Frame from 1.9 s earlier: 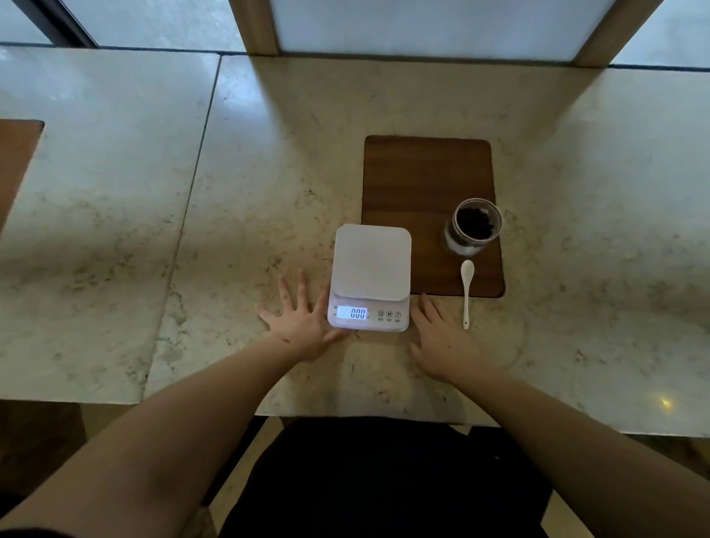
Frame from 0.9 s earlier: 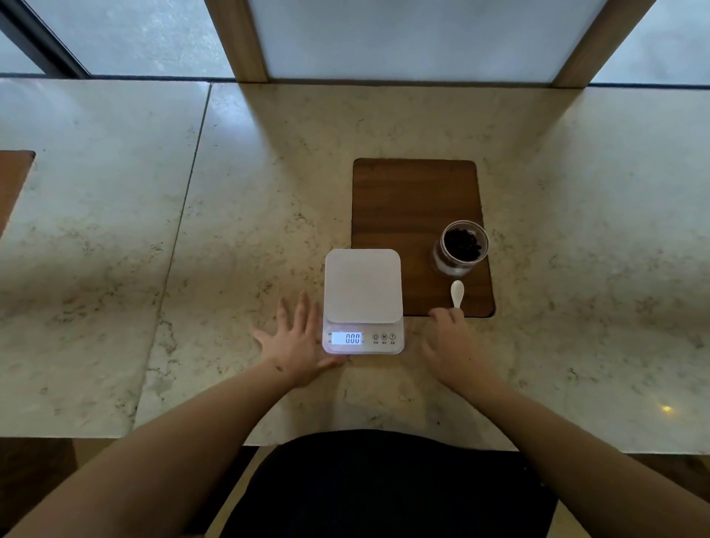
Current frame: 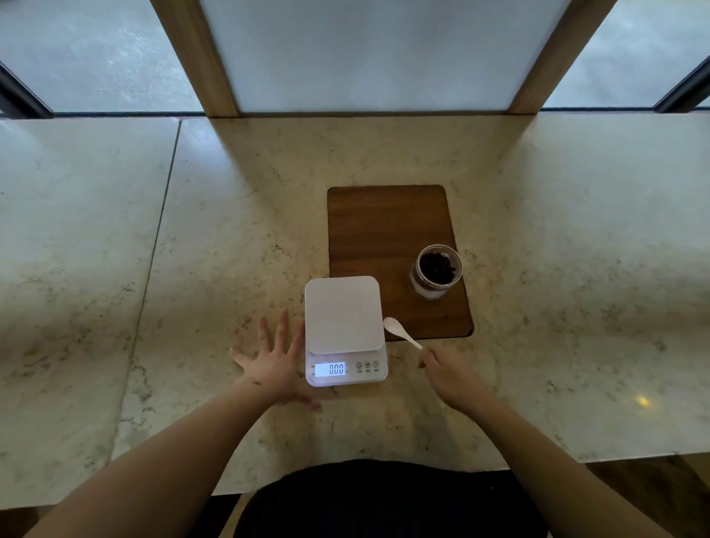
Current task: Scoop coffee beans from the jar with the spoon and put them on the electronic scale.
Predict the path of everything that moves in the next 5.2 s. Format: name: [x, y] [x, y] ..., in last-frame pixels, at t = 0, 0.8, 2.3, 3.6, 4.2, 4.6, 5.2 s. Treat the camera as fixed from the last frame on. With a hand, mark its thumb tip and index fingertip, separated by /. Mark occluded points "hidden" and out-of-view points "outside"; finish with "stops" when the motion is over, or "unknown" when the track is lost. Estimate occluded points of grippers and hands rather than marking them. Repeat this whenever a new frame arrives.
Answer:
small white spoon: [408, 338] [456, 270] [448, 280] [440, 268] [371, 304] [369, 315] [367, 316]
spoonful of coffee beans: hidden hidden [431, 264] [423, 254] [353, 291] [351, 303] [347, 307]
right hand: [424, 349]/[420, 369] [476, 284]/[476, 295] [466, 292]/[454, 300] [459, 285]/[447, 290] [393, 312]/[379, 326] [389, 322]/[377, 339] [387, 324]/[379, 338]

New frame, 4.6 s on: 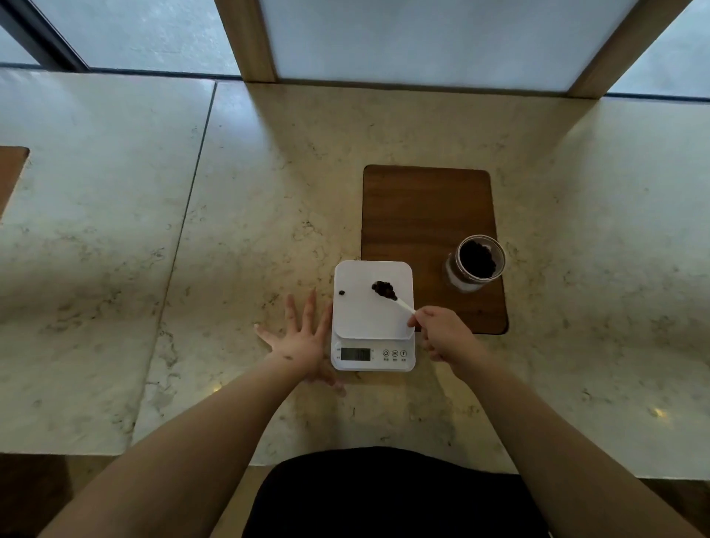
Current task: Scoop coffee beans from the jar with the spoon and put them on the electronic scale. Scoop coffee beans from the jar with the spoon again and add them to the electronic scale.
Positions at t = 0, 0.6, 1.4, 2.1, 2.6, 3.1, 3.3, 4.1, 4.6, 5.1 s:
small white spoon: [401, 303] [398, 304] [376, 287] [374, 303] [402, 288] [400, 300] [412, 292] [401, 294] [417, 293] [451, 297]
spoonful of coffee beans: [384, 289] [379, 293] [374, 299] [373, 296] [378, 298] stops
right hand: [421, 313]/[408, 329] [420, 315]/[409, 327] [403, 301]/[391, 292] [403, 308]/[389, 292] [425, 296]/[418, 284] [426, 307]/[416, 299] [441, 305]/[430, 293] [425, 306]/[413, 302] [438, 304]/[424, 306] [455, 324]/[439, 333]

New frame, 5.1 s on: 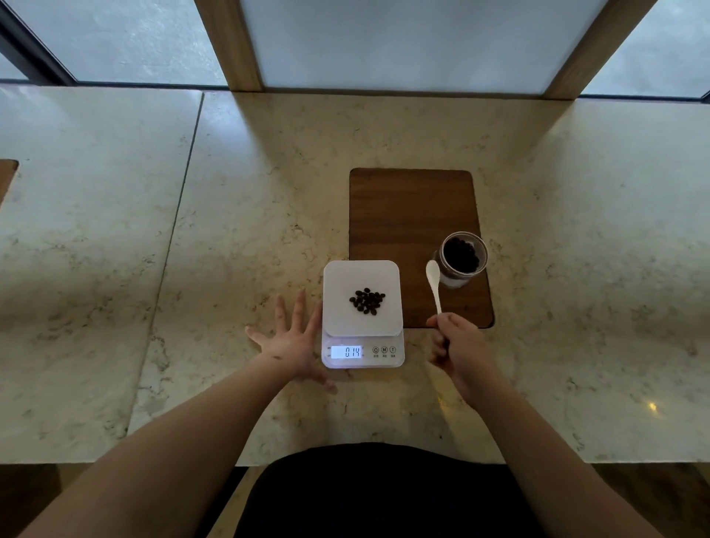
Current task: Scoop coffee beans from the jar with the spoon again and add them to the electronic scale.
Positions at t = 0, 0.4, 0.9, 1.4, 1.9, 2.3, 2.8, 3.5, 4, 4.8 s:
small white spoon: [436, 292] [476, 268] [482, 259] [486, 254] [477, 262] stops
right hand: [440, 318]/[426, 327] [497, 282]/[479, 294] [505, 266]/[501, 284] [510, 251]/[508, 263] [496, 262]/[497, 282] [498, 265]/[492, 280] [494, 266]/[486, 273] [496, 269]/[488, 281] [493, 270]/[485, 283] [495, 264]/[496, 284]

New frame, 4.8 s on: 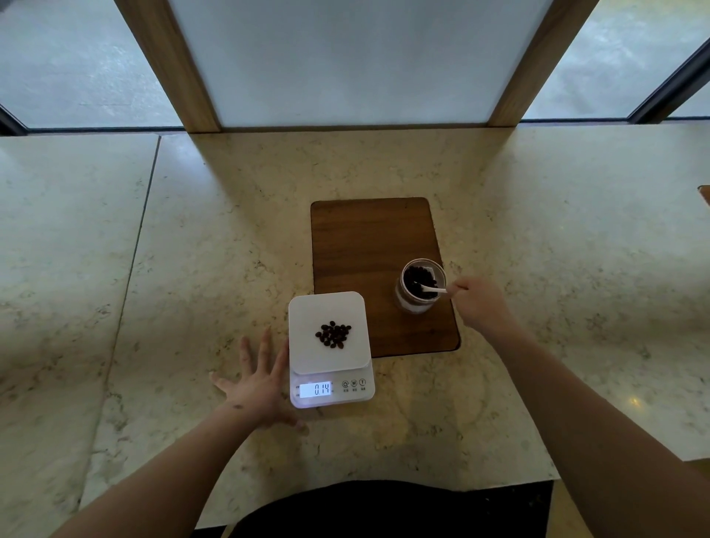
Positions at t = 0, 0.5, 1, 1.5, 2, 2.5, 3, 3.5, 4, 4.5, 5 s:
small white spoon: [434, 289] [435, 293] [435, 293] [435, 292] [437, 287] [421, 288] [368, 317] [360, 316] [356, 310] [355, 306] [371, 351]
spoonful of coffee beans: hidden hidden hidden [416, 281] [418, 275] [401, 276] [350, 308] [342, 310] [332, 317] stops
right hand: [453, 287]/[456, 308] [453, 295]/[452, 307] [453, 302]/[448, 311] [452, 301]/[449, 307] [462, 302]/[450, 306] [444, 296]/[436, 306] [393, 322]/[381, 333] [381, 315]/[371, 328] [376, 305]/[373, 316] [377, 309]/[378, 317] [392, 377]/[384, 392]

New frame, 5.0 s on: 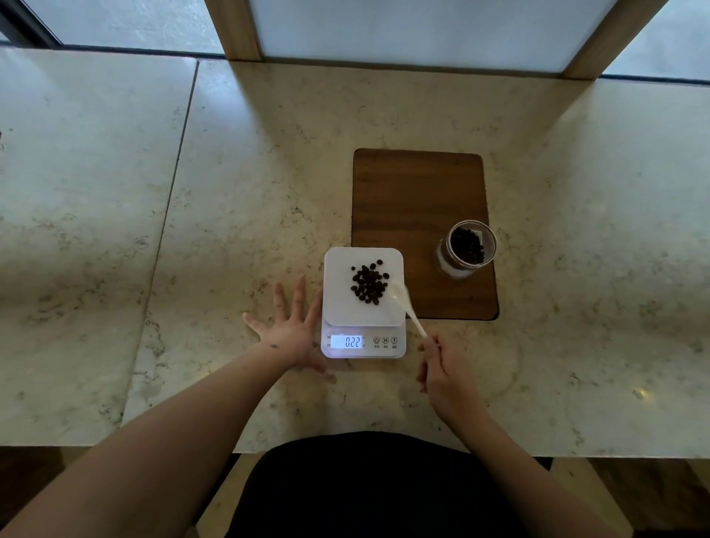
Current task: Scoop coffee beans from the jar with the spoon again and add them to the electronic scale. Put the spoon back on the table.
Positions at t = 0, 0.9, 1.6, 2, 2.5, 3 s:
small white spoon: [409, 311] [461, 309] [461, 312] [461, 315] stops
right hand: [428, 339]/[418, 353] [464, 329]/[452, 344] [466, 336]/[460, 341] [465, 342]/[465, 345] [464, 343]/[467, 351] [445, 344]/[452, 342]

